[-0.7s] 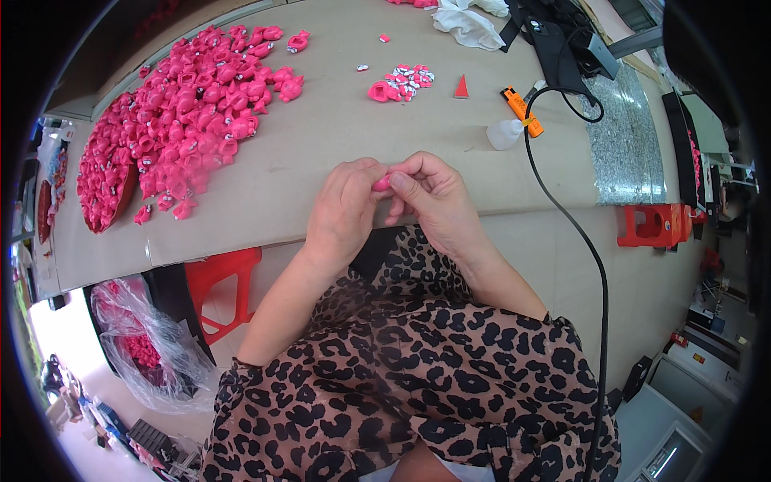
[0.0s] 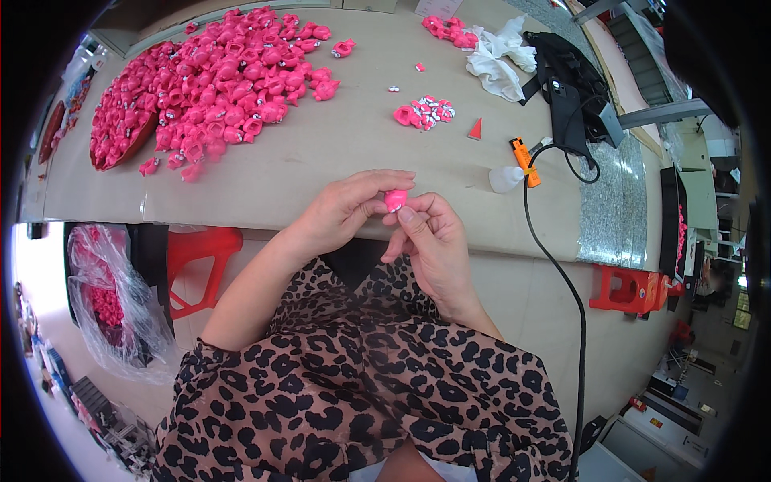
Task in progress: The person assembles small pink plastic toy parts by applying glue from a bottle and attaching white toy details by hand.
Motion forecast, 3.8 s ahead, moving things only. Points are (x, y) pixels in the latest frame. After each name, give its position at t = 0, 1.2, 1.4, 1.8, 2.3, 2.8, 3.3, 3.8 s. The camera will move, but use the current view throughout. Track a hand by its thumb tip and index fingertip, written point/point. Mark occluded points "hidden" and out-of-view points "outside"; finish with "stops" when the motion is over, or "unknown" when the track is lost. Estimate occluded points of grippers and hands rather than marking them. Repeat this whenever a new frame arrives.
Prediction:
left hand: (383, 205)/(409, 182) (387, 208)/(391, 198) (388, 209)/(391, 199) (389, 209)/(390, 199) (390, 206)/(389, 201) (390, 205)/(390, 199) (384, 206)/(389, 198) (392, 199)/(395, 189)
right hand: (411, 210)/(403, 209) (407, 207)/(398, 204) (406, 209)/(398, 205) (403, 209)/(397, 205) (402, 208)/(397, 204) (402, 206)/(397, 203) (404, 205)/(399, 200) (417, 188)/(407, 189)

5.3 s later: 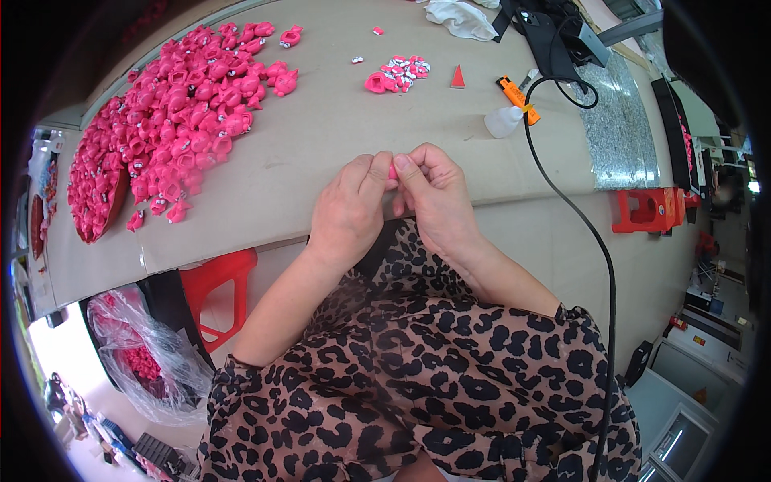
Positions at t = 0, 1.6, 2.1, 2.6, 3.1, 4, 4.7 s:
left hand: (383, 188)/(391, 155) (379, 180)/(387, 154) (382, 184)/(387, 160) (384, 179)/(386, 145) (383, 181)/(388, 161) (375, 174)/(380, 149) (384, 171)/(391, 146)

